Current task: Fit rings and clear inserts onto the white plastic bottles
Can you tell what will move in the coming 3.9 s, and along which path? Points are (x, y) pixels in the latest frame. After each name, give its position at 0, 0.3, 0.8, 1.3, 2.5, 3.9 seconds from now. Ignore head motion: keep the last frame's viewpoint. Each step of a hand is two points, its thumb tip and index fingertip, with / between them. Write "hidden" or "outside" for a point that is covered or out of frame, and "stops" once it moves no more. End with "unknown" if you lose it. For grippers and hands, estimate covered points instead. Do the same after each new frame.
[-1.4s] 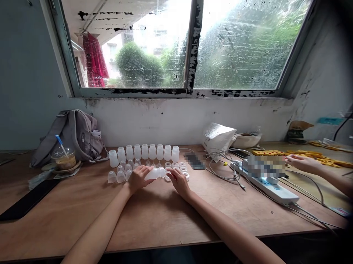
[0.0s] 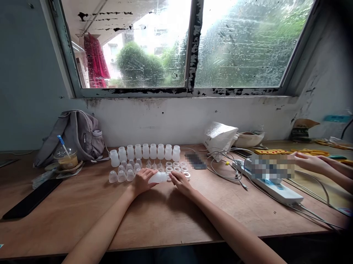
white plastic bottle: (156, 177) (156, 178) (161, 186) (162, 185) (172, 164) (175, 170)
white screw ring: (164, 177) (164, 177) (168, 176) (169, 175) (163, 157) (163, 172)
clear silicone nipple: (168, 177) (168, 176) (171, 173) (172, 171) (160, 153) (158, 172)
clear dome cap: hidden hidden (139, 174) (139, 174) hidden (154, 172)
left hand: (158, 183)/(158, 172) (158, 183)/(158, 172) (165, 181)/(165, 181) (166, 178)/(170, 181) (145, 170)/(143, 162) (159, 177)/(155, 168)
right hand: (170, 174)/(175, 182) (169, 175)/(171, 179) (172, 170)/(170, 170) (171, 173)/(168, 173) (177, 166)/(176, 163) (179, 167)/(176, 164)

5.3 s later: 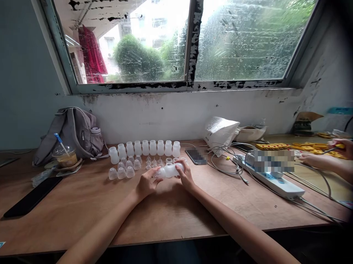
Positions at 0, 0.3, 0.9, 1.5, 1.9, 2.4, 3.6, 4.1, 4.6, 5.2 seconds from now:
white plastic bottle: (174, 170) (168, 171) (114, 150) (105, 161) (106, 161) (102, 160) stops
white screw ring: (164, 172) (160, 164) (109, 141) (103, 153) stops
white screw ring: (169, 174) (169, 174) (169, 174) (169, 174) (169, 174) (169, 174) (160, 178) (162, 178) (163, 172) (159, 165)
clear silicone nipple: hidden hidden hidden (148, 168) (148, 168) (148, 168) (154, 168) (158, 173) (161, 173) (156, 165)
clear dome cap: (159, 174) (157, 162) (106, 136) (101, 150) stops
left hand: (161, 179)/(161, 168) (162, 168)/(160, 159) (111, 138)/(107, 132) (105, 152)/(101, 147) (111, 152)/(107, 146) (150, 172)/(149, 168) (155, 166)/(156, 169) (161, 174)/(161, 175) (160, 168)/(164, 169) (153, 163)/(155, 161)
right hand: (177, 165)/(175, 164) (173, 167)/(168, 167) (170, 170)/(168, 166) (170, 170)/(168, 167) (170, 170)/(168, 168) (172, 171)/(171, 170) (162, 182)/(159, 169) (163, 184)/(159, 173) (166, 173)/(164, 171) (163, 167)/(159, 161)

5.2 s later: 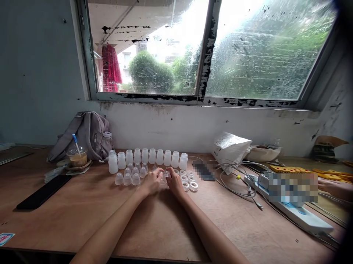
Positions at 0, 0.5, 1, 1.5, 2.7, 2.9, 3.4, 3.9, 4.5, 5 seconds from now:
white plastic bottle: (122, 161) (122, 159) (123, 159) (152, 177) (153, 176) (153, 177) (155, 179) (157, 185) (158, 184) (159, 173)
white screw ring: (166, 175) (169, 174) (166, 173) (165, 169) (160, 174) (161, 176) (163, 175) (163, 175) (162, 172) (152, 164)
clear silicone nipple: (164, 175) (167, 173) (165, 173) (168, 169) (165, 174) (165, 175) (167, 174) (165, 171) (164, 168) (149, 160)
left hand: (161, 172)/(163, 170) (125, 157)/(123, 155) (128, 155)/(126, 155) (153, 170)/(155, 167) (152, 181)/(155, 171) (153, 181)/(156, 172) (159, 185)/(158, 174) (162, 182)/(161, 178) (161, 179)/(159, 173) (154, 175)/(151, 170)
right hand: (170, 177)/(167, 171) (172, 176)/(168, 172) (165, 175)/(165, 170) (170, 169)/(167, 165) (167, 171)/(168, 175) (167, 170)/(171, 179) (169, 169)/(168, 175) (166, 170)/(160, 170) (166, 170)/(162, 167) (165, 173)/(163, 171)

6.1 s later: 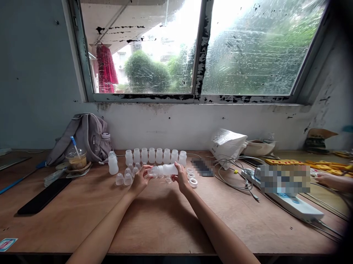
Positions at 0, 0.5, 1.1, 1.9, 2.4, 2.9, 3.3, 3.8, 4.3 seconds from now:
white plastic bottle: (170, 170) (170, 172) (170, 175) (170, 174) (141, 152) (122, 160) stops
white screw ring: (160, 171) (159, 173) (161, 177) (160, 173) (135, 143) (121, 151) stops
clear dome cap: (152, 172) (152, 174) (156, 178) (155, 174) (132, 140) (120, 148) stops
left hand: (153, 176)/(153, 168) (155, 178)/(156, 170) (159, 182)/(159, 173) (159, 177)/(159, 170) (137, 142)/(135, 138) (124, 149)/(121, 146) (122, 152)/(120, 149) (123, 152)/(121, 148) (139, 158)/(140, 155)

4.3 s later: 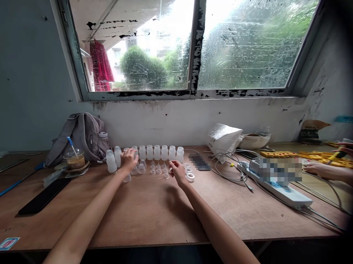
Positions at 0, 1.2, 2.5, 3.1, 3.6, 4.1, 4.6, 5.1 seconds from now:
white plastic bottle: (126, 152) (126, 152) (126, 152) (126, 152) (126, 152) (128, 155) (138, 150) (157, 173)
white screw ring: (172, 171) (168, 162) (162, 171) (164, 171) (165, 171) (166, 167) (164, 163) (163, 161)
clear silicone nipple: (153, 172) (154, 169) (158, 171) (162, 171) (162, 171) (165, 166) (166, 164) (167, 161)
left hand: (137, 156)/(138, 152) (154, 169)/(157, 171) (156, 169)/(159, 168) (159, 177)/(164, 170) (157, 172)/(162, 168) (129, 154)/(126, 150) (138, 148)/(139, 147) (161, 179)/(156, 165)
right hand: (170, 162)/(169, 164) (168, 167)/(167, 165) (163, 173)/(164, 172) (166, 172)/(166, 170) (167, 171)/(165, 168) (169, 171)/(163, 167) (167, 166)/(165, 158) (168, 164)/(165, 158)

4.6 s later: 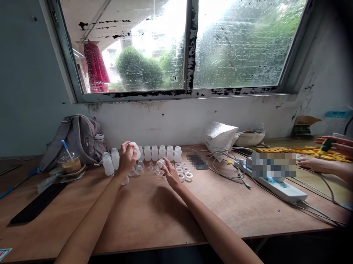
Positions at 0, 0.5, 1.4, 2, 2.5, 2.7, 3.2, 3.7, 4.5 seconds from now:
white plastic bottle: (134, 152) (154, 175) (152, 173) (150, 173) (151, 174) (152, 175) (153, 184) (151, 183) (153, 176)
white screw ring: (162, 164) (161, 162) (158, 170) (157, 170) (158, 173) (158, 173) (160, 174) (158, 171) (154, 163)
clear silicone nipple: (164, 164) (164, 162) (162, 168) (161, 169) (162, 171) (162, 171) (162, 169) (161, 167) (154, 158)
left hand: (135, 150)/(136, 148) (159, 180)/(153, 166) (150, 178)/(151, 167) (148, 177)/(151, 168) (148, 178)/(153, 169) (151, 179)/(154, 169) (154, 174)/(162, 176) (154, 174)/(161, 178) (152, 168)/(155, 167)
right hand: (165, 167)/(162, 158) (166, 165)/(163, 159) (164, 167)/(161, 163) (163, 167)/(163, 170) (162, 168)/(165, 172) (162, 167)/(165, 173) (161, 168)/(156, 167) (163, 167)/(157, 164) (161, 167)/(158, 162)

